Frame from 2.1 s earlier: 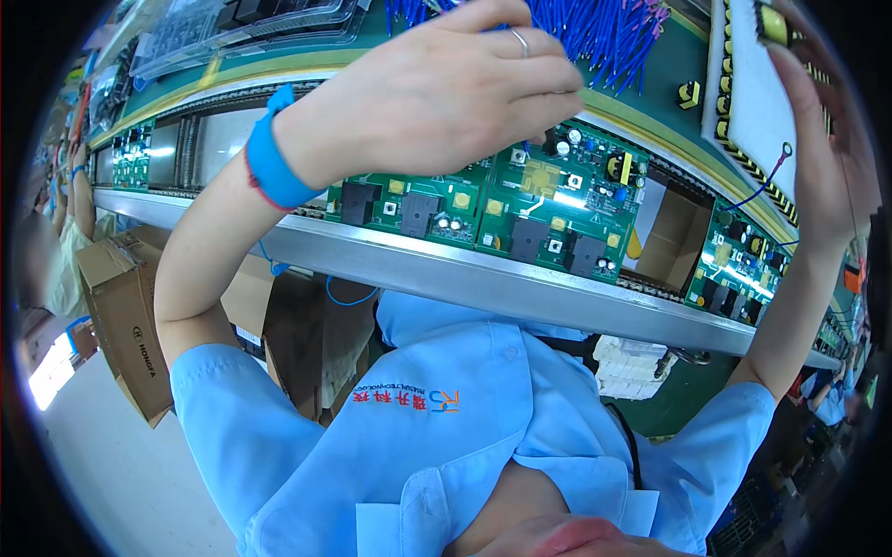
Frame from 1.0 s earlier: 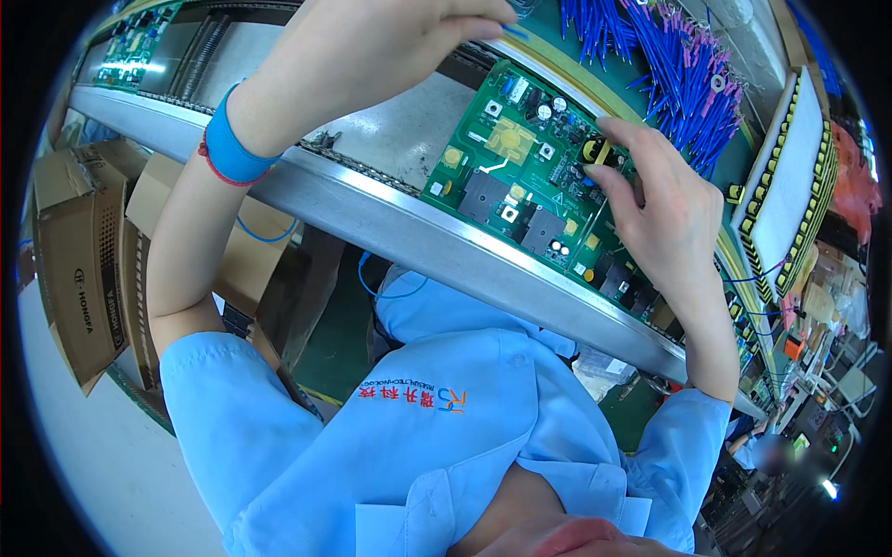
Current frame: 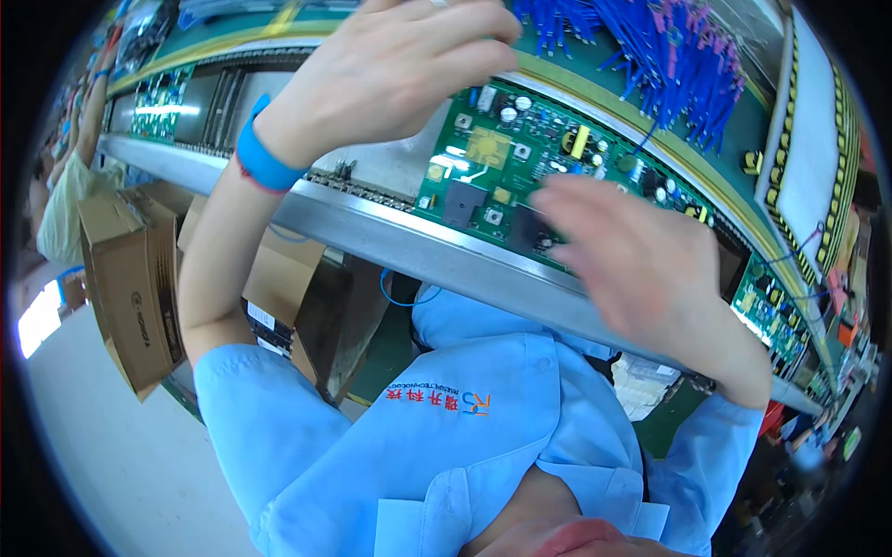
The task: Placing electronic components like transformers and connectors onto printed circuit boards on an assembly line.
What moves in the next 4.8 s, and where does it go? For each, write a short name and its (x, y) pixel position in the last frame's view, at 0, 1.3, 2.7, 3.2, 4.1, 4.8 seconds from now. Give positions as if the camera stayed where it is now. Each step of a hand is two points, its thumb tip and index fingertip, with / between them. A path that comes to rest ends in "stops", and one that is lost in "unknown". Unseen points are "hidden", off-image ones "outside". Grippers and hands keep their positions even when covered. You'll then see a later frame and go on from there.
green double circuit board panel: (585, 181) (690, 262) (780, 334) (781, 343) stops
green double circuit board panel: (160, 104) (189, 84) (477, 158) (587, 208) stops
left hand: (488, 53)/(513, 48) (150, 114)/(142, 115) (338, 162)/(350, 130) (451, 130)/(463, 129) outside outside
right hand: (570, 247)/(555, 208) (597, 258)/(580, 234) (734, 306)/(735, 305) (733, 230)/(736, 213) outside (646, 238)/(648, 170)

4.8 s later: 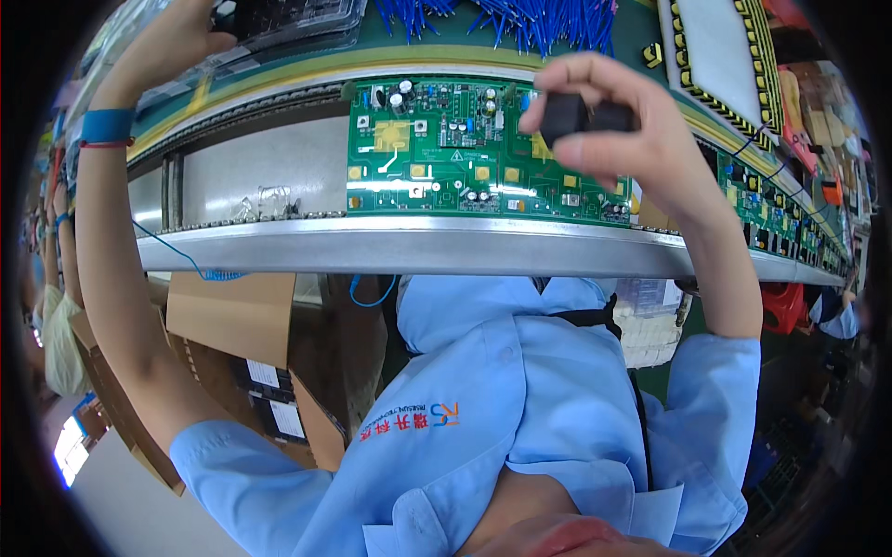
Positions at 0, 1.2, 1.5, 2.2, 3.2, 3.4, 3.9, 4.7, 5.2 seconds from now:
black cube relay: (563, 118) (608, 207) stops
black cube relay: (613, 120) (633, 215) (627, 208) (595, 203) (612, 214) stops
black cube relay: (227, 17) (439, 189) (441, 197) (521, 197) stops
black cube relay: hidden hidden hidden (383, 165) (377, 191) (377, 191) (383, 194) (462, 191) (462, 191)
left hand: (224, 38)/outside (429, 214)/(462, 163) (437, 222)/(468, 172) (370, 163)/(399, 123) (373, 215)/(384, 154) (374, 218)/(387, 157) (371, 222)/(393, 169) outside outside
right hand: (556, 150)/(536, 92) (607, 251)/(608, 197) (616, 243)/(609, 181) (605, 227)/(581, 158) (650, 202)/(648, 151) (653, 201)/(650, 151) (700, 187)/(706, 139) (745, 22)/(749, 8) (764, 14)/(773, 10)

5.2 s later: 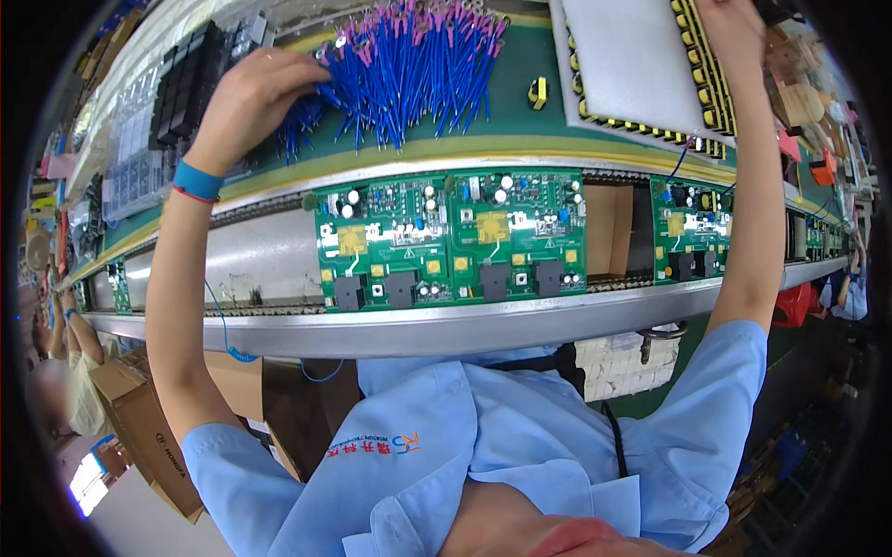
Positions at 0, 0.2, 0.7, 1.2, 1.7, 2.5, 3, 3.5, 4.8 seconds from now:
yellow and black transformer: hidden (664, 81) (553, 198) (551, 197) (557, 195) (554, 194) (610, 208) stops
blue wire with ring terminal: hidden hidden (423, 61) (453, 160) (466, 169) (553, 114) stops
blue wire with ring terminal: hidden hidden hidden hidden hidden (483, 133) hidden hidden (313, 116)
left hand: (301, 85)/(318, 71) (284, 83)/(308, 65) (378, 73)/(398, 53) (465, 149)/(462, 144) (438, 161)/(453, 156) (475, 160)/(515, 112) (341, 129)/(351, 122) (317, 136)/(317, 132) (309, 163)/(302, 168)
right hand: outside (654, 105)/(651, 60) (567, 211)/(561, 184) (569, 211)/(560, 183) (571, 211)/(564, 187) (571, 211)/(562, 182) (600, 189)/(592, 153) (743, 125)/(737, 94) (562, 210)/(554, 163)

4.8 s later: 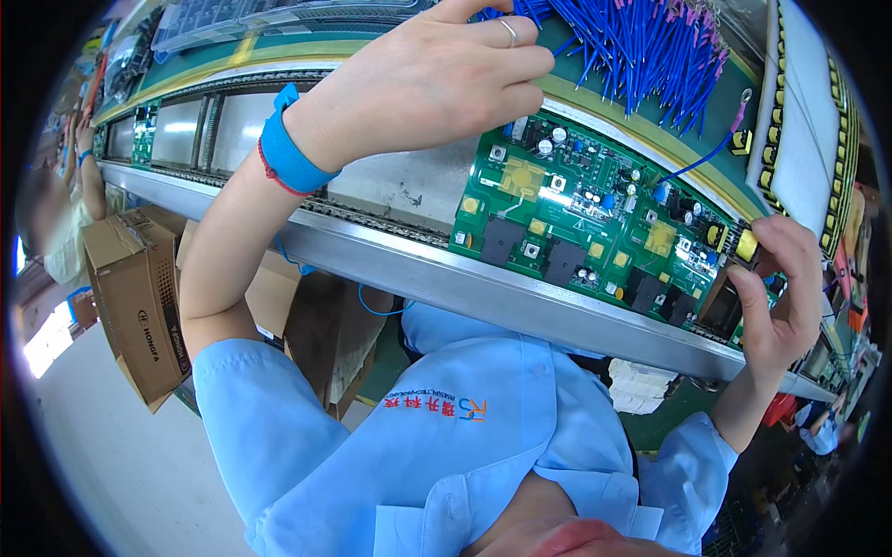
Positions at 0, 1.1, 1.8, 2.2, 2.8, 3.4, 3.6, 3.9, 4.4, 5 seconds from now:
green double circuit board panel: (774, 304) (774, 304) (774, 304) (774, 304) (774, 304) (779, 323) (771, 324) (780, 307) hidden hidden
green double circuit board panel: (613, 220) (613, 220) (613, 220) (613, 220) (662, 241) (666, 230) (678, 240) (703, 239) hidden hidden
green single circuit board: (145, 134) (145, 134) (145, 134) (145, 134) (145, 134) (145, 134) (145, 134) (145, 134) (145, 134) (163, 125)
yellow and black transformer: (747, 246) (619, 180) (614, 174) (615, 174) (697, 234) (697, 234) (697, 234) (697, 234) hidden hidden
blue wire with ring terminal: (491, 14) hidden (544, 68) (544, 68) (544, 68) (544, 68) (544, 68) hidden hidden hidden
left hand: (517, 63)/(507, 64) (519, 72)/(552, 52) (460, 150)/(455, 134) (474, 167)/(469, 151) (529, 194)/(546, 175) (443, 145)/(453, 137) (400, 134)/(406, 125) (367, 125)/(375, 118) (819, 372)/(825, 287) (131, 152)/(124, 169)
right hand: (736, 264)/(758, 228) (626, 205)/(625, 161) (624, 193)/(616, 140) (622, 196)/(619, 144) (508, 300)/(503, 268) (514, 233)/(518, 226) (539, 223)/(543, 216) (598, 216)/(599, 210) (766, 308)/(769, 298) (832, 208)/(837, 197)

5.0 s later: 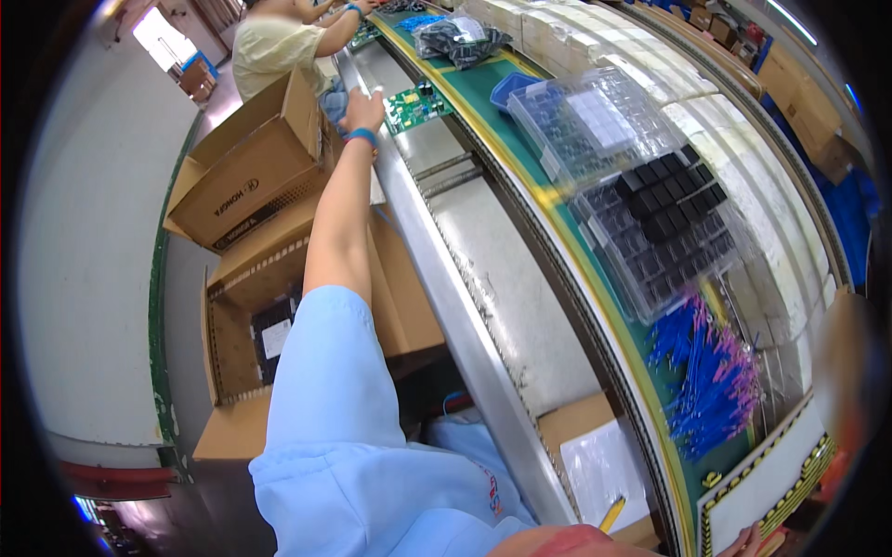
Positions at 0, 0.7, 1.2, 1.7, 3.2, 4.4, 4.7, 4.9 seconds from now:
green single circuit board: (414, 107) (409, 110) (485, 169) (550, 328) (623, 499) stops
left hand: (379, 87)/(357, 85) (382, 94)/(362, 87) (452, 127)/(440, 145) (524, 287)/(490, 278) (698, 349)/(710, 351) (698, 444)/(695, 450) (671, 448)/(672, 450) (665, 454)/(668, 452)
right hand: (748, 529)/(756, 523) (748, 492)/(755, 485) (722, 548)/(733, 539) outside/(729, 554) (745, 555)/(763, 540) (650, 516)/(668, 503) (660, 521)/(688, 504) (658, 524)/(685, 508)

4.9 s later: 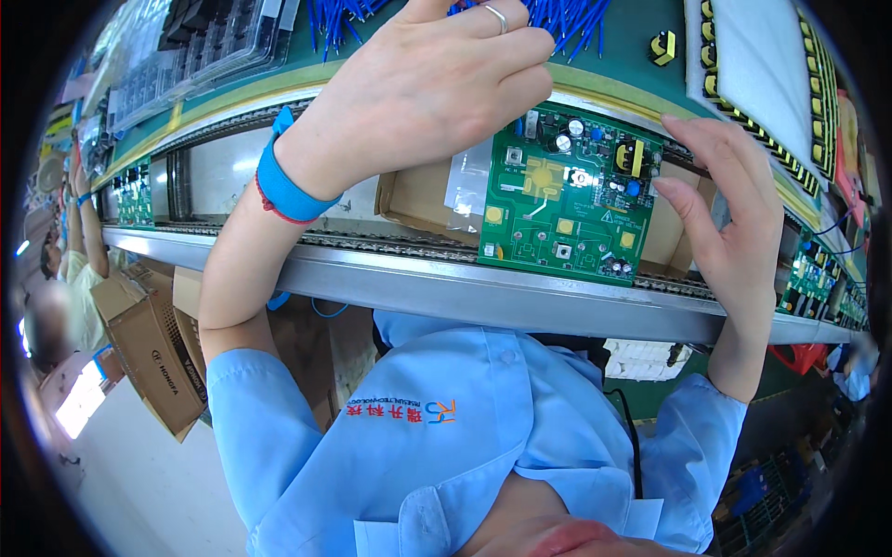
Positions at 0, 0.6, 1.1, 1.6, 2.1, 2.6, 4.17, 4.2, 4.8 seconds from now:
green single circuit board: (571, 195) (571, 195) (571, 195) (571, 195) (571, 195) (571, 195) (546, 159) (551, 147) (731, 222)
green double circuit board panel: (132, 194) (132, 194) (132, 194) (132, 194) (132, 194) (132, 194) (132, 194) (132, 194) (157, 177)
blue wire with ring terminal: (530, 44) (571, 35) (478, 71) stops
left hand: (505, 89)/(498, 82) (496, 93)/(545, 81) (194, 33)/outside (192, 31)/outside (189, 43)/(168, 9) (139, 34)/outside (113, 156)/(116, 136) (108, 176)/(108, 163) (130, 215)/(131, 206)
right hand: (665, 181)/(672, 125) (693, 160)/(694, 117) (615, 117)/(590, 75) outside (168, 19)/outside (605, 247)/(604, 170) (495, 231)/(475, 185) (503, 223)/(489, 178) (665, 228)/(675, 197)

